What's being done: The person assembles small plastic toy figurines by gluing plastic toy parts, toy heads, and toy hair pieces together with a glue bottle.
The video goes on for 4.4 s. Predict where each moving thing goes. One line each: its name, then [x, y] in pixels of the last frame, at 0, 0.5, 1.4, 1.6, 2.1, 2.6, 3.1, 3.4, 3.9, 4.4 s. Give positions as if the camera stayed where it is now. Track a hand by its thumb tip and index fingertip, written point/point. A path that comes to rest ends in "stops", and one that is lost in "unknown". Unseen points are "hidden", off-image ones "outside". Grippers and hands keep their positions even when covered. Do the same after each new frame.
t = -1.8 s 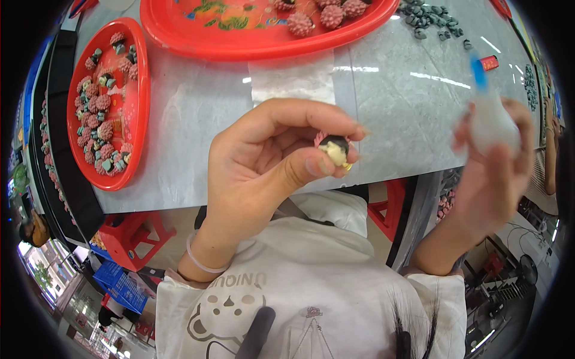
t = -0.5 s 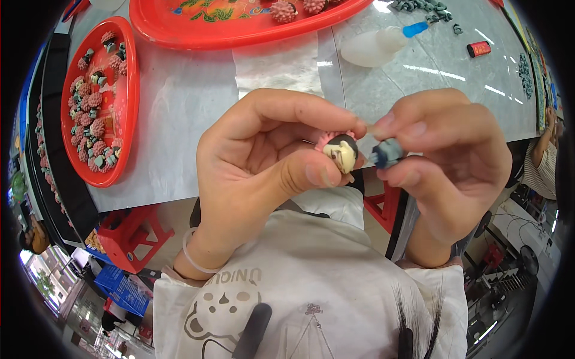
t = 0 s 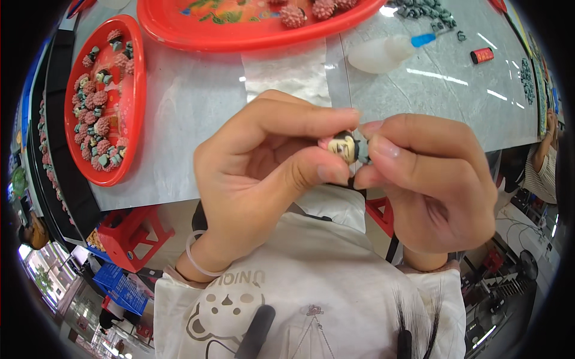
glue bottle with blue needle tip: [383, 53] [377, 63] [476, 131] [474, 136] [468, 182] [414, 52] [410, 56] stops
toy head with pink hair: hidden outside [323, 143] [322, 144] [324, 138] [328, 135] [318, 129] [353, 153] [360, 172] [337, 153]
small grey-green toy body: hidden hidden hidden hidden hidden hidden [467, 68] [461, 145] [386, 168] [360, 154]
left hand: [362, 178]/[330, 114] [205, 6]/outside [321, 149]/[329, 106] [323, 157]/[327, 109] [324, 149]/[329, 105] [309, 152]/[314, 113] [303, 150]/[308, 108] [345, 162]/[339, 111] [363, 191]/[343, 126] [346, 179]/[325, 128]
right hand: [365, 167]/[383, 152] [390, 84]/[401, 42] [512, 159]/[473, 86] [509, 164]/[471, 89] [499, 205]/[497, 122] [402, 78]/[426, 42] [473, 72]/[475, 53] [487, 159]/[465, 117] [387, 186]/[417, 158] [369, 159]/[387, 159]

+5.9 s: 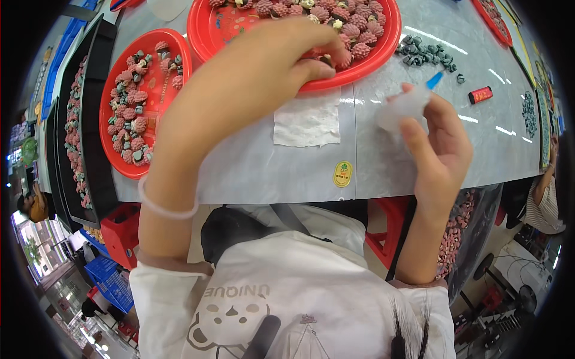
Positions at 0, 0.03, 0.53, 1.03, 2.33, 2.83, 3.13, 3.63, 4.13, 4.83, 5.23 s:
glue bottle with blue needle tip: [404, 108] [412, 112] [466, 156] [438, 179] [398, 104] [398, 104] [398, 104] [398, 104] [398, 104] [438, 129] [461, 173]
toy head with pink hair: [325, 61] [320, 58] [319, 143] [328, 177] [341, 161] [339, 172] [353, 186] [352, 194] [309, 169] hidden hidden
small grey-green toy body: hidden hidden hidden hidden hidden [454, 154] [412, 189] [374, 194] [322, 174] hidden hidden
toy head with pink hair: hidden hidden hidden hidden hidden hidden hidden hidden hidden [290, 30] [334, 167]
left hand: [301, 53]/[320, 46] [308, 59]/[323, 55] [318, 151]/[317, 109] [324, 181]/[331, 145] [328, 172]/[333, 141] [332, 175]/[337, 147] [352, 192]/[353, 156] [352, 212]/[347, 164] [323, 183]/[315, 143] [312, 42]/[314, 27] [336, 170]/[337, 142]
right hand: [402, 127]/[411, 97] [411, 128]/[419, 99] [484, 174]/[466, 126] [475, 194]/[452, 141] [431, 76]/[427, 58] [470, 162]/[452, 132] [424, 198]/[419, 165] [374, 203]/[392, 192] [355, 228]/[368, 179] [439, 138]/[435, 106] [470, 204]/[469, 140]

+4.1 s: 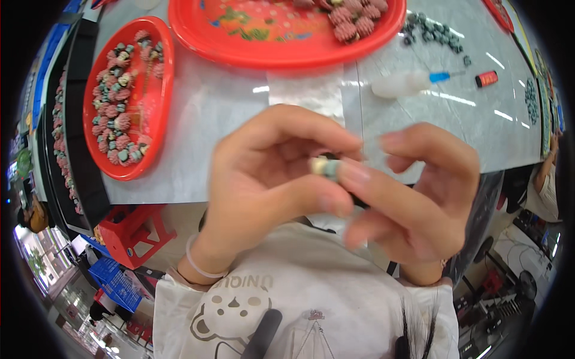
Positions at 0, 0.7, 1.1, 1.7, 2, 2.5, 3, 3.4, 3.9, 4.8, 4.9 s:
glue bottle with blue needle tip: [402, 84] [453, 115] [485, 166] [466, 169] [457, 214] [497, 172] [408, 89] stops
toy head with pink hair: hidden [287, 3] [348, 160] [339, 173] [340, 173] [341, 164] [327, 157] [335, 156] [356, 179] [358, 183] [356, 174]
small grey-green toy body: hidden hidden hidden hidden hidden hidden [414, 41] [418, 56] [456, 162] [376, 183] [373, 176]
left hand: [342, 184]/[322, 131] [314, 15]/outside [353, 165]/[349, 129] [329, 190]/[345, 140] [339, 187]/[345, 142] [344, 177]/[343, 134] [322, 170]/[329, 133] [338, 165]/[332, 132] [355, 187]/[359, 138] [364, 223]/[347, 151] [375, 204]/[347, 137]
right hand: [373, 231]/[387, 173] [456, 126]/[449, 90] [492, 201]/[486, 129] [495, 188]/[466, 127] [466, 247]/[488, 165] [507, 210]/[505, 143] [435, 92]/[439, 60] [430, 65]/[429, 51] [478, 153]/[455, 130] [382, 185]/[398, 181] [375, 186]/[389, 178]

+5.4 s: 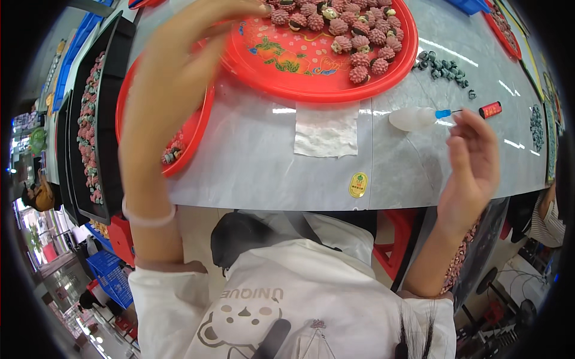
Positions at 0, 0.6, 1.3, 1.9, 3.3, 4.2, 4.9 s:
glue bottle with blue needle tip: [413, 118] [464, 172] [449, 191] [483, 172] [399, 112] stops
toy head with pink hair: hidden [316, 148] [352, 190] [349, 178] [357, 206] [352, 192] hidden
small grey-green toy body: hidden hidden hidden hidden [391, 211] [365, 199] hidden
pile of assembled pink-haired figurines: [172, 145] [172, 145] [172, 145] [172, 145] [172, 145] [172, 145] [156, 96]
left hand: [237, 25]/[258, 10] [328, 173]/[321, 128] [341, 190]/[357, 165] [342, 179]/[357, 155] [353, 210]/[357, 174] [360, 211]/[353, 167] [182, 98]/[160, 63]
right hand: [461, 141]/[466, 114] [467, 196]/[470, 150] [472, 211]/[461, 156] [481, 187]/[485, 150] [394, 225]/[406, 195] [368, 211]/[384, 203] [410, 185]/[410, 171]

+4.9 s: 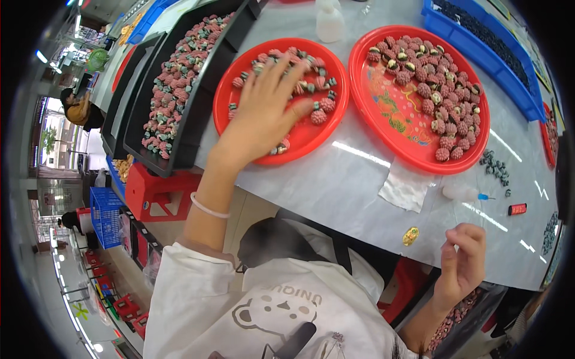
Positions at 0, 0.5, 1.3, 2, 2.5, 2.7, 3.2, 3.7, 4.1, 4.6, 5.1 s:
glue bottle with blue needle tip: [461, 192] [461, 192] [461, 192] [461, 192] [450, 191] [441, 192] [492, 253] [479, 272] [490, 269] [470, 201] [470, 203]
toy head with pink hair: hidden hidden hidden [398, 79] [394, 188] [400, 208] [419, 220] [423, 232] [421, 228] [418, 224] [413, 228]
left hand: [306, 104]/[299, 63] [313, 112]/[310, 70] [291, 123]/[293, 83] [386, 78]/[388, 72] [397, 201]/[402, 180] [402, 215]/[407, 198] [417, 222]/[424, 205] [425, 235]/[428, 215] [423, 232]/[424, 212] [421, 228]/[415, 212] [411, 231]/[417, 217]
right hand: [450, 247]/[453, 237] [461, 248]/[460, 244] [457, 250]/[458, 245] [469, 255]/[470, 249] [456, 203]/[468, 181] [445, 202]/[458, 184] [493, 267]/[501, 232] [474, 300]/[495, 261] [495, 290]/[509, 255] [472, 212]/[484, 194] [495, 202]/[498, 190]

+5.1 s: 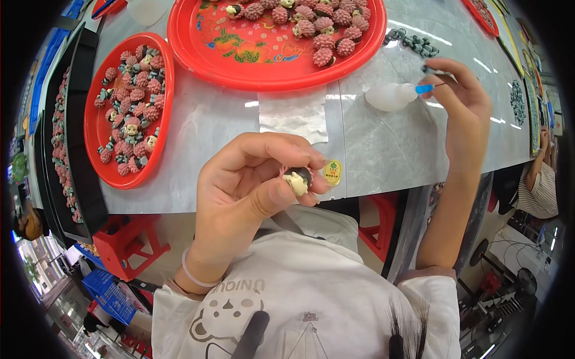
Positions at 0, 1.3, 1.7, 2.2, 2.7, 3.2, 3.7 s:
glue bottle with blue needle tip: [392, 96] [392, 96] [392, 96] [392, 96] [392, 96] [396, 99] [456, 163]
toy head with pink hair: [297, 180] [339, 195] [151, 111] hidden hidden hidden hidden
small grey-green toy body: [428, 70] [356, 196] [143, 123] hidden hidden hidden hidden
toy head with pink hair: hidden hidden hidden hidden hidden [260, 81] [301, 165]
left hand: [289, 189]/[302, 158] [338, 225]/[328, 172] [163, 128]/[166, 78] [135, 111]/[115, 77] [169, 28]/[177, 8] [278, 99]/[266, 79] [305, 185]/[307, 149]
right hand: [434, 84]/[431, 69] [361, 197]/[378, 192] [402, 226]/[406, 159] [423, 176]/[419, 149] [436, 164]/[430, 152] [407, 113]/[411, 86] [453, 197]/[454, 128]

